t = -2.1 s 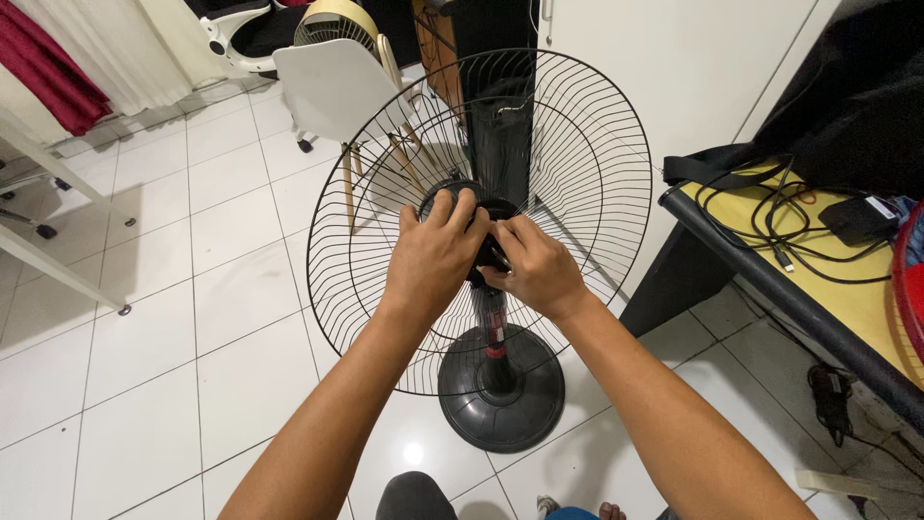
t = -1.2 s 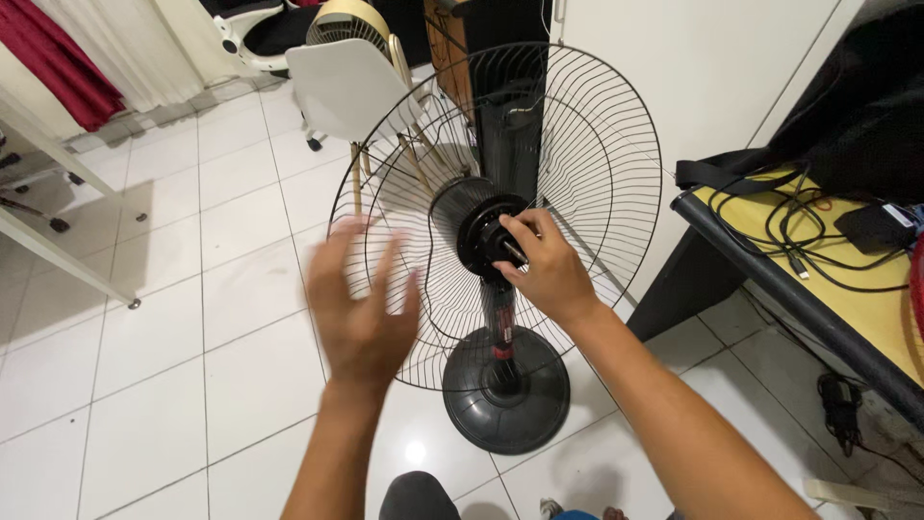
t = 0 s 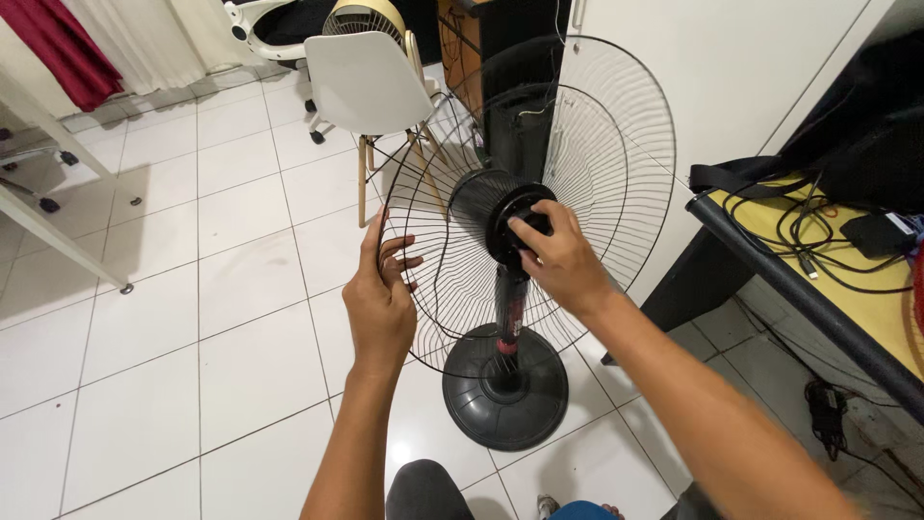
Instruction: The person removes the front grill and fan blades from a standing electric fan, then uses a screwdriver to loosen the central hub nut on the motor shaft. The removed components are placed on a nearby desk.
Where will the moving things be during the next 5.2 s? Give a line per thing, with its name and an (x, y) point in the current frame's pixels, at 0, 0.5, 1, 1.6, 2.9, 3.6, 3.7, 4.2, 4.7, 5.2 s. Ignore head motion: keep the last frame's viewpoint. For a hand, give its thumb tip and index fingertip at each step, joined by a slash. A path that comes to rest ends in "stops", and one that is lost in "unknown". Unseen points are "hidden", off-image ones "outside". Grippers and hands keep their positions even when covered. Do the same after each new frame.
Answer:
left hand: (389, 262)/(386, 208) (413, 278)/(385, 223) (503, 306)/(493, 259) (523, 305)/(502, 236) (529, 310)/(495, 246) stops
right hand: (522, 255)/(513, 221) (516, 247)/(539, 207) (516, 237)/(546, 209) (513, 237)/(543, 212) (518, 241)/(547, 217) (521, 241)/(557, 205) (524, 226)/(563, 207) (516, 238)/(548, 212) (531, 255)/(525, 218) (527, 217)/(557, 225)

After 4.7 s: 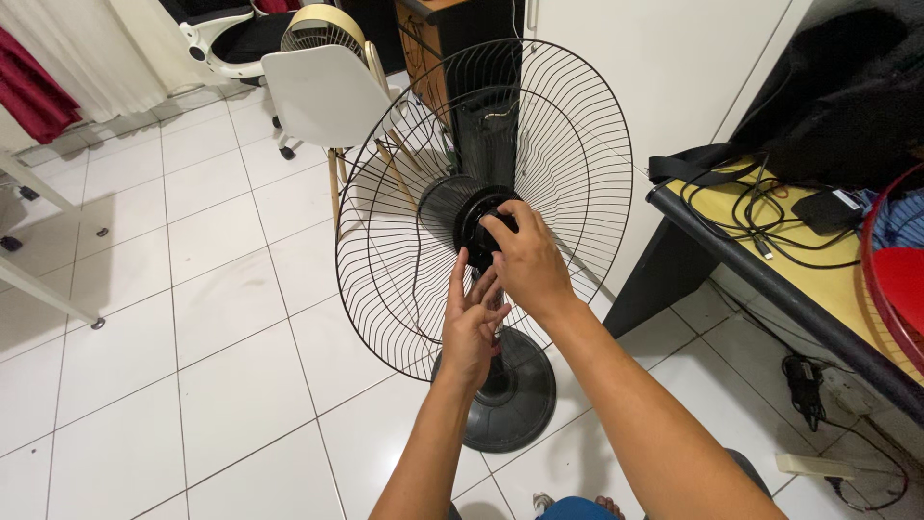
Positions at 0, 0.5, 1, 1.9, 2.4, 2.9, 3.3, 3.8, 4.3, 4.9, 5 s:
right hand: (496, 256)/(486, 220) (489, 218)/(520, 224) (485, 242)/(505, 209) (486, 219)/(520, 225) (481, 244)/(506, 214) (486, 268)/(482, 232) (528, 216)/(531, 210) (478, 228)/(511, 214) (490, 257)/(487, 220) (518, 208)/(511, 229) (501, 209)/(502, 237)

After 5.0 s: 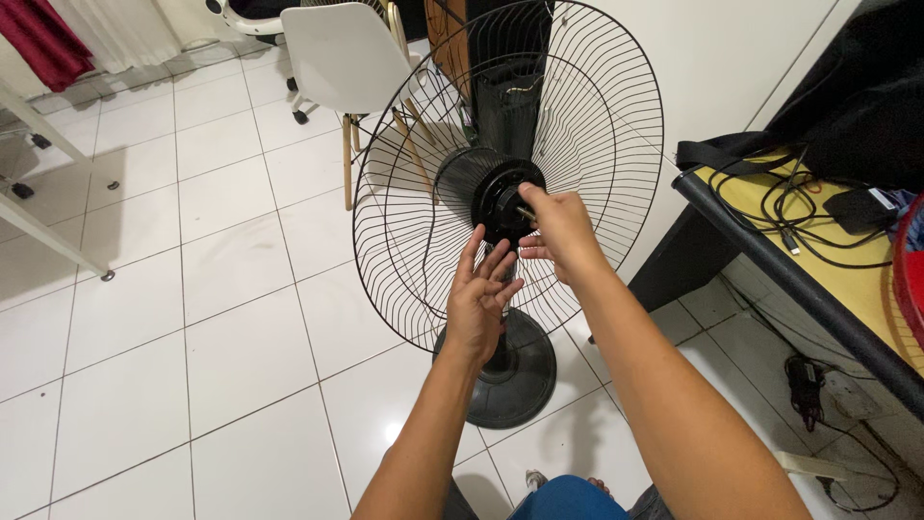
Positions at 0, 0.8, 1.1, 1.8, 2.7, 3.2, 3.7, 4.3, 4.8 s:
right hand: (525, 184)/(523, 214) (505, 229)/(519, 185) (506, 233)/(516, 187) (501, 198)/(539, 189) (525, 186)/(551, 186) (502, 199)/(538, 199) (508, 234)/(512, 194) (512, 192)/(537, 216) (503, 225)/(529, 188)

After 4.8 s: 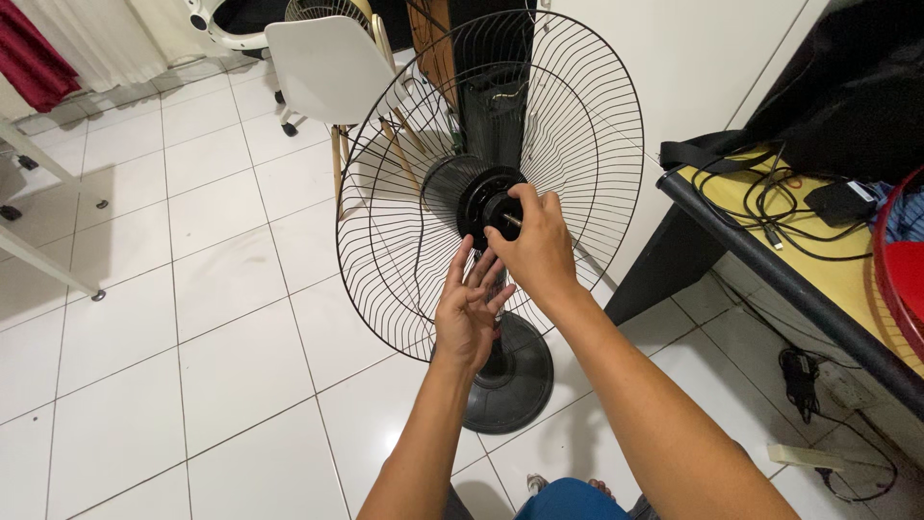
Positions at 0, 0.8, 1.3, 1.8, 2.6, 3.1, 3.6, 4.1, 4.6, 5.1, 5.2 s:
right hand: (491, 231)/(515, 193) (500, 195)/(514, 230) (492, 233)/(514, 193) (504, 246)/(496, 203) (487, 225)/(520, 193) (499, 243)/(493, 202) (498, 193)/(529, 209) (491, 236)/(507, 196) (494, 239)/(511, 196) (485, 207)/(527, 197) (485, 220)/(522, 195)

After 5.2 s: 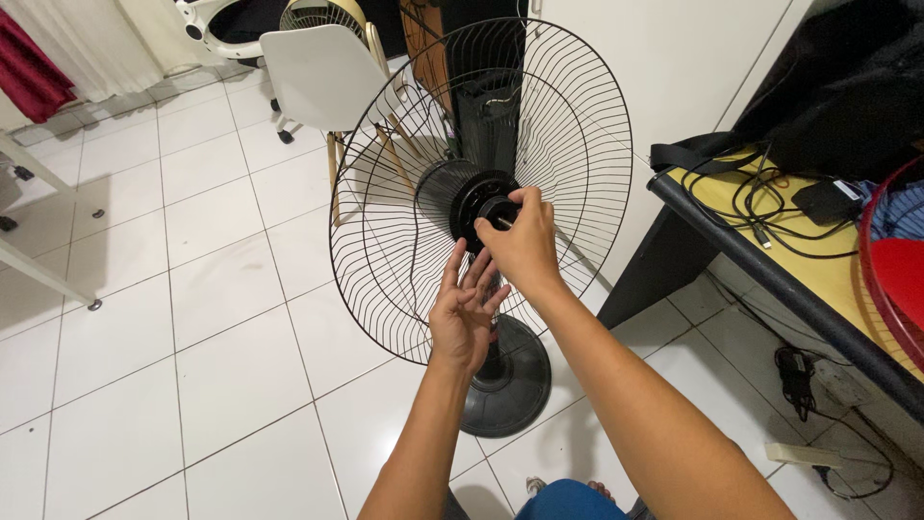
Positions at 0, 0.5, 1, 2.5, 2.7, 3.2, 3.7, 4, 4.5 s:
black plastic ring nut: (500, 217) (500, 220) (502, 217) (502, 220) (509, 222) (558, 239) outside outside outside
left hand: (468, 290)/(463, 241) (470, 290)/(465, 242) (470, 289)/(463, 241) (471, 291)/(465, 242) (472, 291)/(466, 241) (514, 317)/(506, 268) (717, 320)/(735, 268) (880, 330)/(911, 280) (878, 321)/(896, 287)
right hand: (480, 223)/(516, 197) (494, 244)/(489, 203) (483, 205)/(523, 207) (481, 225)/(519, 197) (492, 236)/(519, 197) (535, 259)/(556, 213) outside outside outside

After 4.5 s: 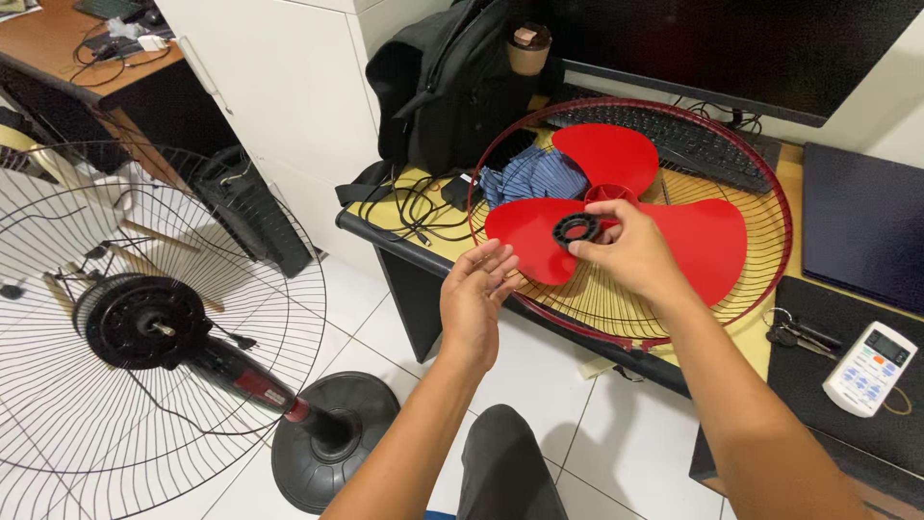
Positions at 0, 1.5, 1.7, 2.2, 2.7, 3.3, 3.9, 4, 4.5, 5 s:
black wire fan grill: (133, 322) (133, 322) (133, 322) (133, 322) (146, 319) (147, 324) (151, 322) (156, 324) (188, 330) (211, 273)
left hand: (489, 275)/(497, 242) (214, 393)/(227, 381) (194, 426)/(206, 421) outside outside outside outside outside outside (23, 479)/(99, 398)
right hand: (575, 251)/(589, 214) (245, 359)/(249, 342) (239, 374)/(243, 362) (286, 242)/(294, 217) (315, 219)/(314, 220) (319, 219)/(309, 225) (326, 223)/(319, 216) (335, 225)/(329, 218) (387, 233)/(372, 259) (445, 196)/(419, 239)

